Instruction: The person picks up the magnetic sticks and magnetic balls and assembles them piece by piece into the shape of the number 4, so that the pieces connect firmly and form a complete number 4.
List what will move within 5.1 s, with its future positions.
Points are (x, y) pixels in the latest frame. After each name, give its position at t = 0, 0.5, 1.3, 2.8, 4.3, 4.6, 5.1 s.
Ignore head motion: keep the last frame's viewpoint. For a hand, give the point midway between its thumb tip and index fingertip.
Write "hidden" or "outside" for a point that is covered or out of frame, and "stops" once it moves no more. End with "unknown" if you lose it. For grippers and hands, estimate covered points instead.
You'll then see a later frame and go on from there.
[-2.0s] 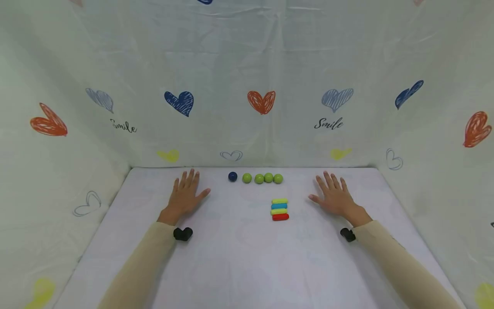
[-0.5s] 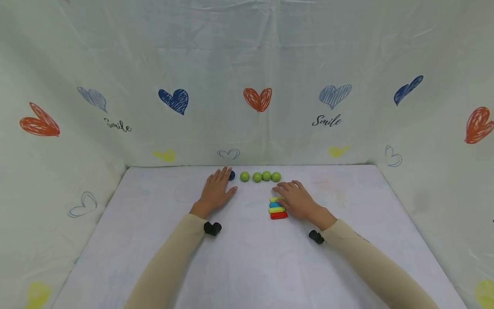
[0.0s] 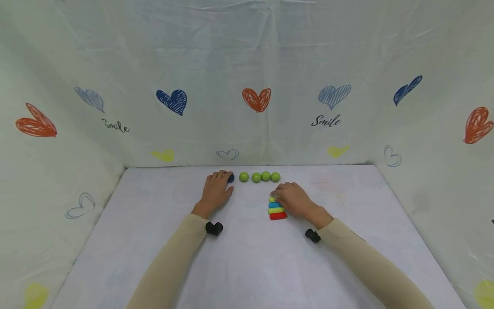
dark blue magnetic ball: (231, 178) (230, 186) (239, 196) (237, 201) (235, 199) stops
green magnetic ball: (276, 177) (276, 177) (276, 177) (275, 177) (266, 193) (261, 196) (258, 198)
yellow magnetic stick: (273, 199) (273, 198) (255, 198) (251, 201) (248, 199) stops
left hand: (229, 181) (230, 187) (239, 198) (238, 203) (235, 201) stops
right hand: (272, 199) (271, 199) (254, 199) (272, 181) (264, 195) (259, 197) (255, 199)

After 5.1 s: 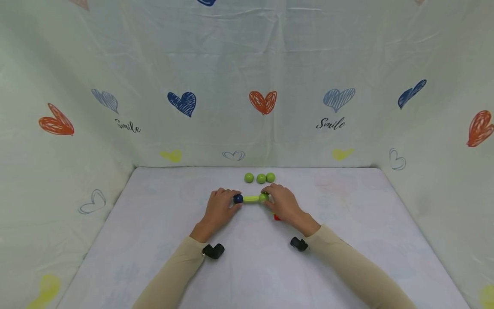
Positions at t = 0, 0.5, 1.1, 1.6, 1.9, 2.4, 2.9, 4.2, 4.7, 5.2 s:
green magnetic ball: (262, 198) (259, 203) (254, 210) (245, 218) (244, 218) (246, 217) (246, 216) (242, 217) stops
yellow magnetic stick: (251, 199) (247, 201) (244, 204) stops
light blue magnetic stick: (281, 205) (281, 205) (281, 205) (281, 205) (281, 205) (281, 205) (281, 205) (278, 203) (276, 202) (259, 213)
left hand: (238, 201) (234, 200) (233, 200) (234, 197) (235, 197) (245, 212) (246, 219) (242, 220) stops
right hand: (260, 200) (255, 205) (251, 212) (246, 218) (247, 219) (264, 209) (279, 208) (280, 206) (275, 206) (258, 218)

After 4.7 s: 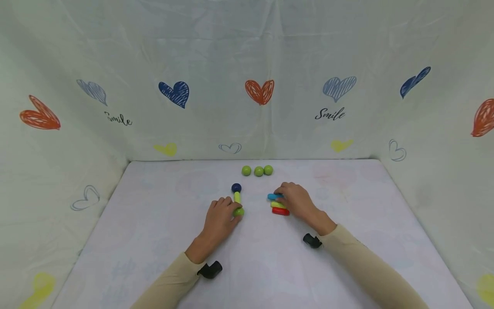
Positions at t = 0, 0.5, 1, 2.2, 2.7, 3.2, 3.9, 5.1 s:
green magnetic ball: (269, 170) (269, 170) (269, 170) (269, 170) (268, 171) (274, 179) (270, 194) (264, 210)
light blue magnetic stick: (274, 197) (257, 208) (251, 211) stops
right hand: (273, 200) (256, 212) (249, 214) (266, 178) (267, 176) (273, 180) (267, 196) (261, 213)

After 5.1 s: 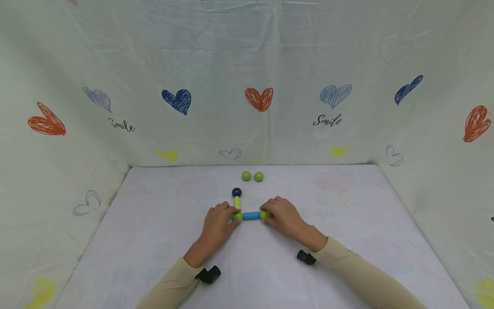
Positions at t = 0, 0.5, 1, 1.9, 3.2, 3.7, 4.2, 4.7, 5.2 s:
yellow magnetic stick: hidden hidden (276, 208) (281, 211) (268, 198) (264, 199) stops
right hand: (260, 217) (262, 215) (274, 209) (280, 214) (266, 196) (262, 198) (260, 200) (262, 200) (272, 204)

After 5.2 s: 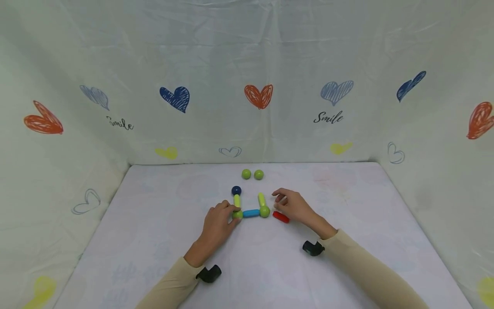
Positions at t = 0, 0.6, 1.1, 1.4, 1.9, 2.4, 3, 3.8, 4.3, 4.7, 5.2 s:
green magnetic ball: (259, 174) (259, 174) (259, 174) (259, 174) (258, 174) (259, 180) (261, 187) stops
red magnetic stick: (281, 217) (281, 217) (281, 217) (281, 217) (281, 217) (281, 217) (281, 217) (281, 217) (279, 215) (278, 217) (274, 226)
left hand: (237, 217) (246, 215) (263, 213) stops
right hand: (272, 202) (272, 188) (263, 177) (260, 175) (256, 174) (256, 180) (258, 187) (271, 197) (275, 215) (275, 219) (269, 225)

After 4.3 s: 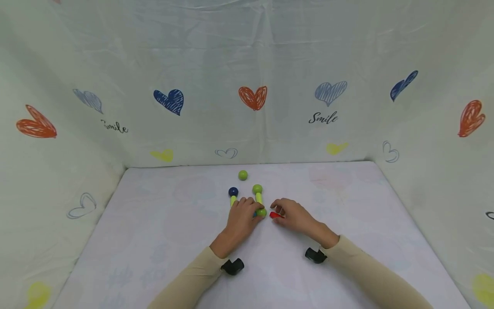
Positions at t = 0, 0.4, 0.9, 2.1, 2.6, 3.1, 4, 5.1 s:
red magnetic stick: (276, 215) (275, 218) (270, 226) (265, 226) stops
right hand: (271, 216) (271, 219) (266, 226) (264, 224) (269, 202) (256, 179) (242, 173) (246, 176)

